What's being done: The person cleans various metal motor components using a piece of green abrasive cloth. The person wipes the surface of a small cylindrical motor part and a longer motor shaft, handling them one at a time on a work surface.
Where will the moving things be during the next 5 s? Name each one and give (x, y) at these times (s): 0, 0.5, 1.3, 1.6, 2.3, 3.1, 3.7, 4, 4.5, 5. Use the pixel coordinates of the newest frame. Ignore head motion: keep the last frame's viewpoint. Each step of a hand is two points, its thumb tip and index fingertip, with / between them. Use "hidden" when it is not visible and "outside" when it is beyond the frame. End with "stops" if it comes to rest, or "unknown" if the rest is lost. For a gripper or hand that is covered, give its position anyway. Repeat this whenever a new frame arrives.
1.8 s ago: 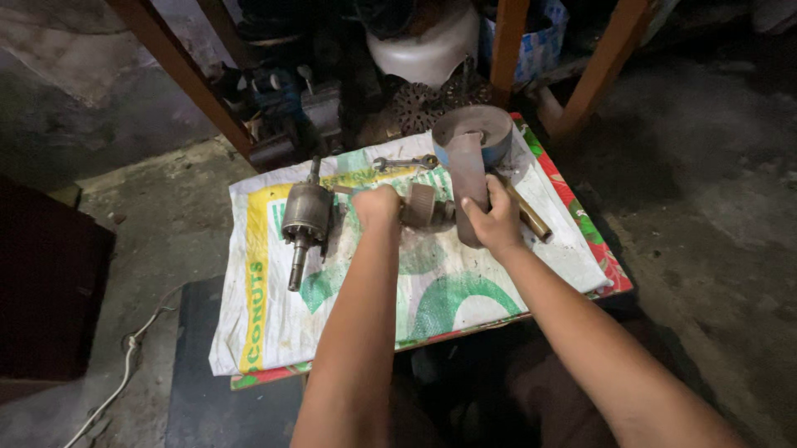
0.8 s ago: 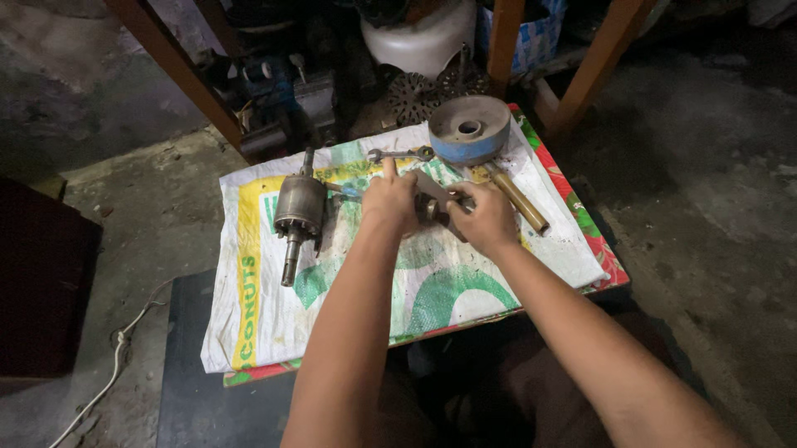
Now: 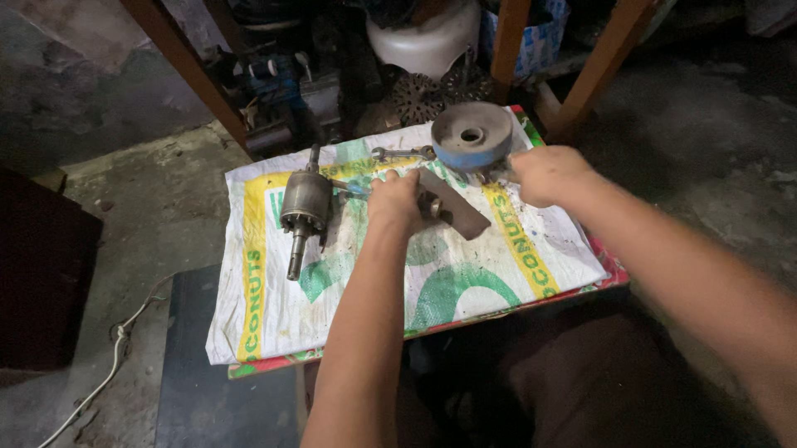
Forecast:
brown and green abrasive cloth strip: (452, 203) (451, 202) (459, 219) (459, 223) (452, 219) (437, 200) stops
small rotor with blue-banded shaft: (421, 204) (422, 204) (420, 197) (410, 198) (406, 194) (380, 200) stops
small wooden-handled hammer: (511, 174) (481, 179) (459, 197) (461, 195) (457, 198) (464, 196) (467, 199) (464, 205) stops
left hand: (432, 226)/(415, 180) (418, 218)/(412, 177) (431, 219)/(408, 181) (397, 177)/(377, 179) (350, 162)/(375, 182) (400, 205)/(362, 183) (398, 205)/(357, 187) (401, 205)/(357, 186) (408, 214)/(350, 185) (406, 212)/(352, 187)
right hand: (532, 188)/(522, 173) (459, 195)/(473, 192) (434, 217)/(451, 205) (433, 212)/(451, 207) (441, 212)/(453, 199) (443, 204)/(448, 199) (454, 191)/(448, 185) (458, 205)/(448, 184) (457, 204)/(449, 187) (456, 217)/(444, 192)

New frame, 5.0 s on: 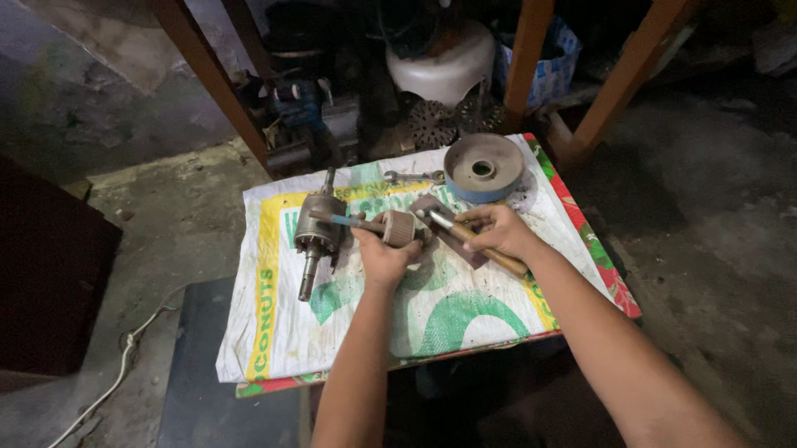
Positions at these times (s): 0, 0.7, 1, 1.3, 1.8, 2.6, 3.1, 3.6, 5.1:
small wooden-handled hammer: (476, 241) (483, 237) (481, 242) (479, 242) (488, 236) (492, 203) (496, 195) (500, 198) (501, 206)
left hand: (420, 241)/(368, 214) (423, 244)/(369, 214) (399, 225)/(367, 211) (406, 229)/(367, 212) stops
right hand: (469, 248)/(457, 222) (479, 245)/(467, 221) (480, 250)/(467, 224) (476, 250)/(462, 227) (482, 240)/(468, 221) (480, 209)/(481, 197) (486, 212)/(489, 196) (492, 213)/(490, 193) (503, 223)/(503, 206)

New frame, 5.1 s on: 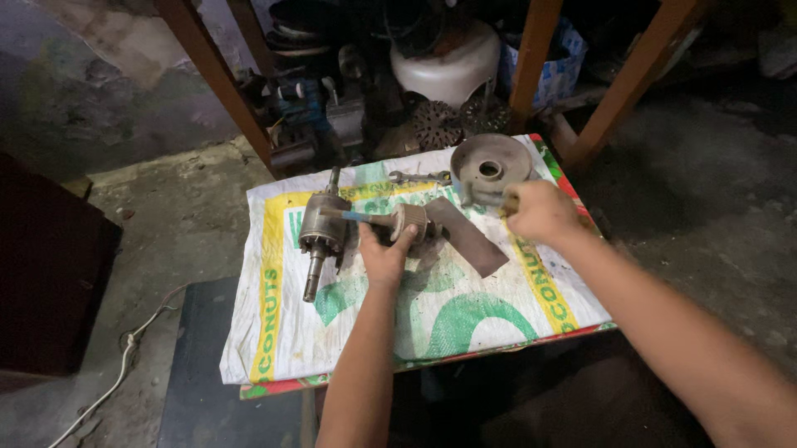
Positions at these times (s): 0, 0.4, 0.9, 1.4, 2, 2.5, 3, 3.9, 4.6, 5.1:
brown and green abrasive cloth strip: (467, 236) (467, 236) (464, 240) (460, 229) (462, 241) (462, 245) (476, 244) (405, 208) (471, 219) (458, 228)
small wooden-handled hammer: (509, 205) (518, 178) (521, 184) stops
left hand: (414, 227)/(376, 210) (413, 228)/(379, 214) (416, 226)/(371, 217) (409, 226)/(382, 213) (392, 223)/(391, 225) (395, 224)/(392, 229) (394, 225)/(391, 227) (404, 225)/(402, 226) (404, 228)/(401, 229) (422, 238)/(399, 232)
right hand: (510, 223)/(509, 206) (515, 195)/(508, 164) (469, 235)/(459, 217) (456, 247)/(472, 202) (465, 246)/(480, 211) (459, 257)/(471, 214) (467, 249)/(469, 212) (434, 254)/(410, 187) (470, 249)/(466, 201) (461, 256)/(454, 208)

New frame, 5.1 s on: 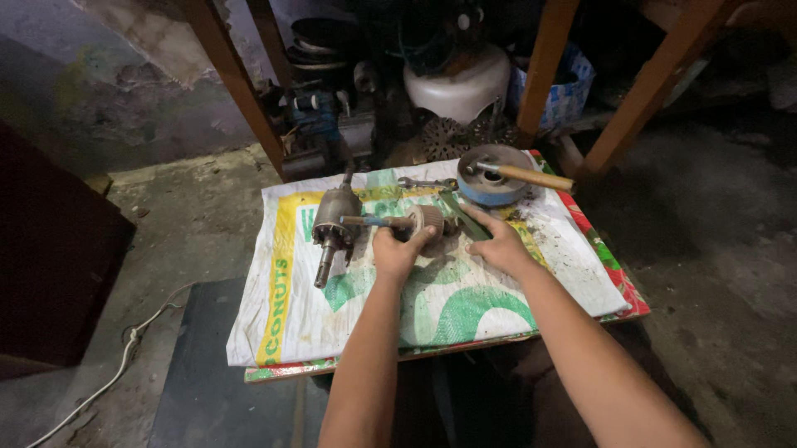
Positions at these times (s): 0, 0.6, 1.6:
brown and green abrasive cloth strip: (467, 220) (469, 220) (478, 233)
right hand: (468, 251)/(463, 206) (468, 248)/(464, 209) (469, 214)/(467, 213)

